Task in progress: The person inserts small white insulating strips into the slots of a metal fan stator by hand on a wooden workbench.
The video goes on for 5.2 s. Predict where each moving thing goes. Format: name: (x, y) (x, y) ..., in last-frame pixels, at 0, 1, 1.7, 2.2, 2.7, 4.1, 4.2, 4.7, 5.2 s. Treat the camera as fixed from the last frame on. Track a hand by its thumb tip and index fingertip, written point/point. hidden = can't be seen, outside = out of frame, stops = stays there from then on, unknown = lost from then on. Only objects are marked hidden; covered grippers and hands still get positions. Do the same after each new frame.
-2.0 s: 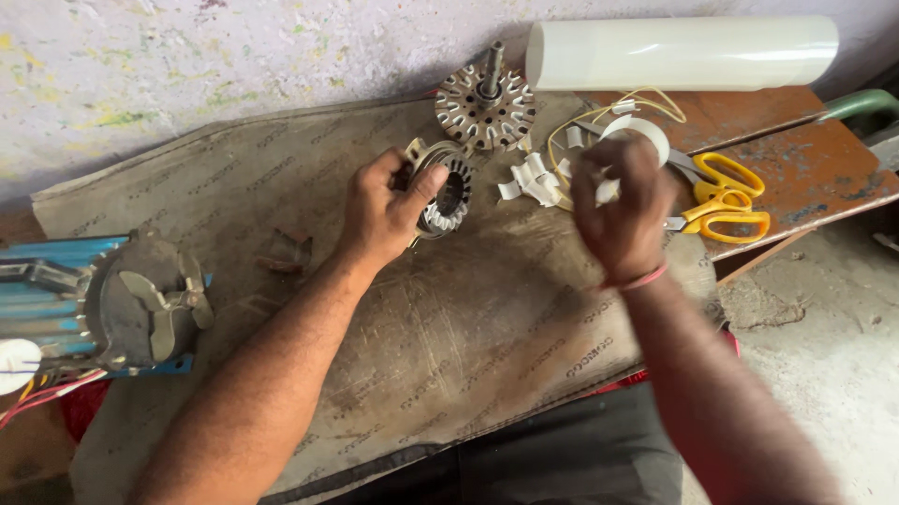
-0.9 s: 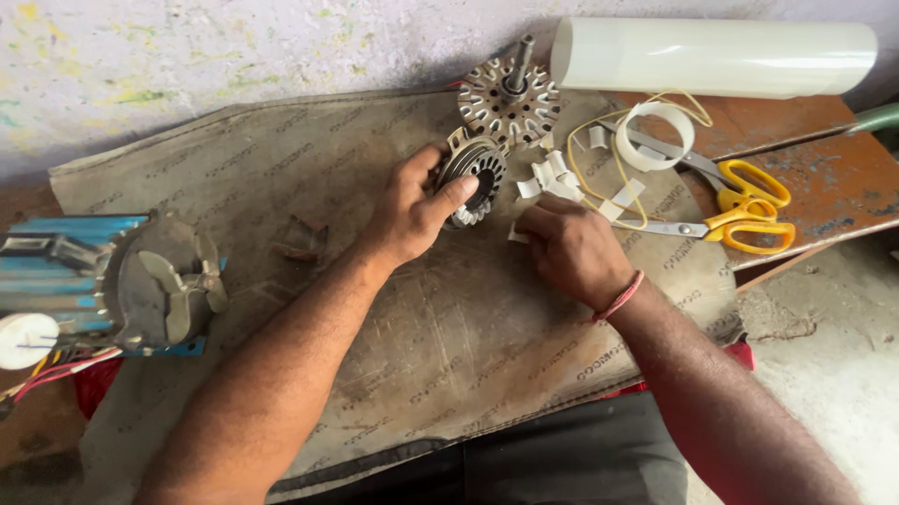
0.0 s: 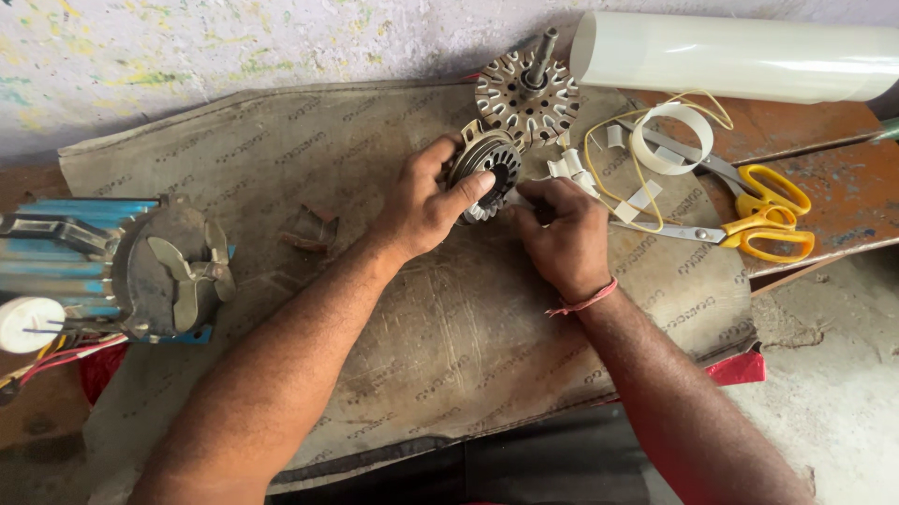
left hand: (488, 177)/(486, 157) (495, 185)/(490, 161) (493, 184)/(488, 165) (488, 177)/(486, 160) (486, 177)/(483, 164) (481, 172)/(489, 146) (480, 172)/(486, 149) (469, 156)/(479, 136) (464, 168)/(477, 151)
right hand: (519, 208)/(525, 187) (507, 205)/(516, 208) (509, 211)/(513, 203) (527, 210)/(542, 193) (512, 203)/(540, 194) (515, 221)/(509, 206) (516, 217)/(513, 201) (514, 225)/(509, 203) (500, 256)/(518, 250)

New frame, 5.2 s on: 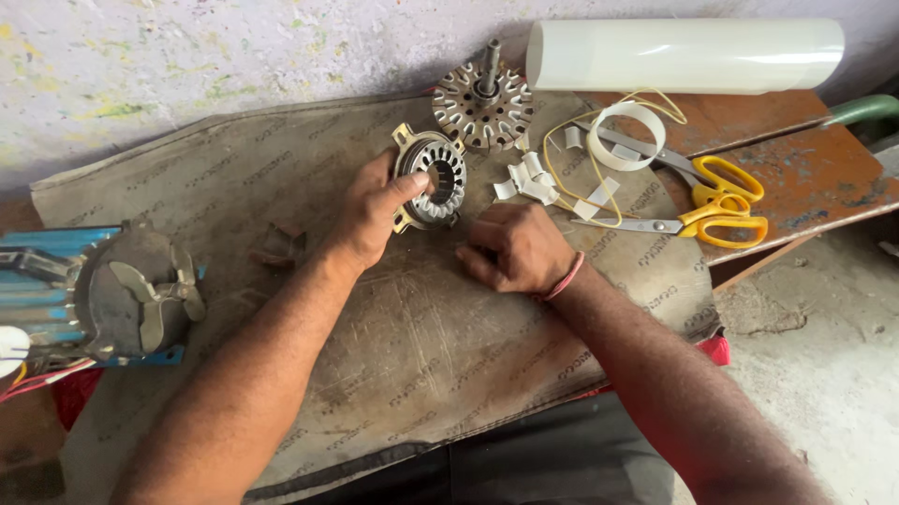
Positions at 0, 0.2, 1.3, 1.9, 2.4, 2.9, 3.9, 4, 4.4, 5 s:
small white insulating strip: (573, 137) (573, 137) (573, 137) (564, 133) (458, 216) (459, 206) (459, 203) (459, 203) hidden hidden
left hand: (422, 175)/(436, 159) (426, 194)/(445, 152) (419, 168)/(429, 151) (407, 156)/(421, 139) (416, 173)/(418, 140) (410, 166)/(419, 137) (425, 169)/(435, 141) stops
right hand: (464, 257)/(481, 250) (475, 237)/(488, 233) (587, 134)/(574, 123) (571, 115)/(566, 115) (473, 237)/(466, 218) (465, 222)/(465, 191) (464, 208)/(472, 201) (464, 206)/(472, 201) (464, 209)/(467, 203) (459, 212)/(463, 201)

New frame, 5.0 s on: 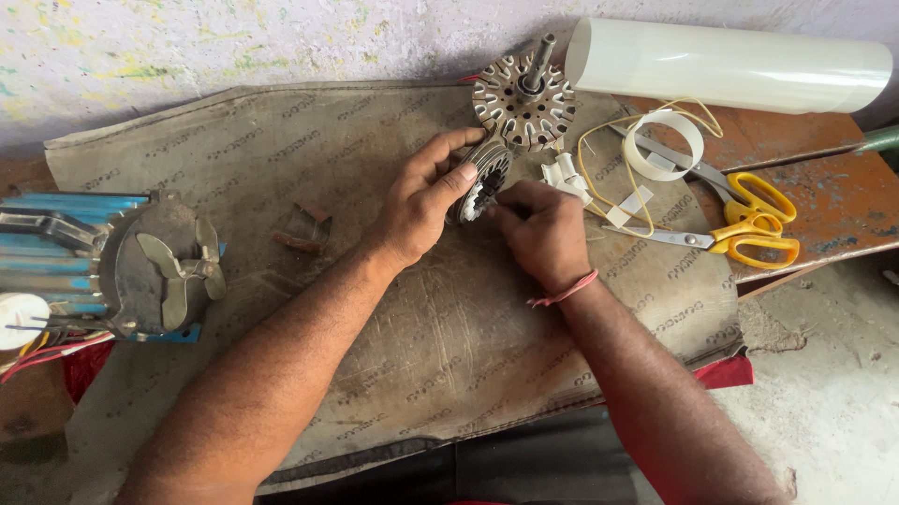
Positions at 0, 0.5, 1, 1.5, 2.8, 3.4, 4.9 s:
left hand: (471, 168)/(482, 137) (470, 170)/(482, 138) (471, 169)/(483, 139) (467, 164)/(478, 133) (464, 167)/(480, 137) (471, 170)/(485, 138) (482, 143)/(483, 102)
right hand: (493, 212)/(498, 202) (493, 219)/(495, 206) (492, 216)/(500, 204) (489, 214)/(510, 205) (498, 206)/(519, 199) (518, 194)/(527, 172) (600, 148)/(601, 136)

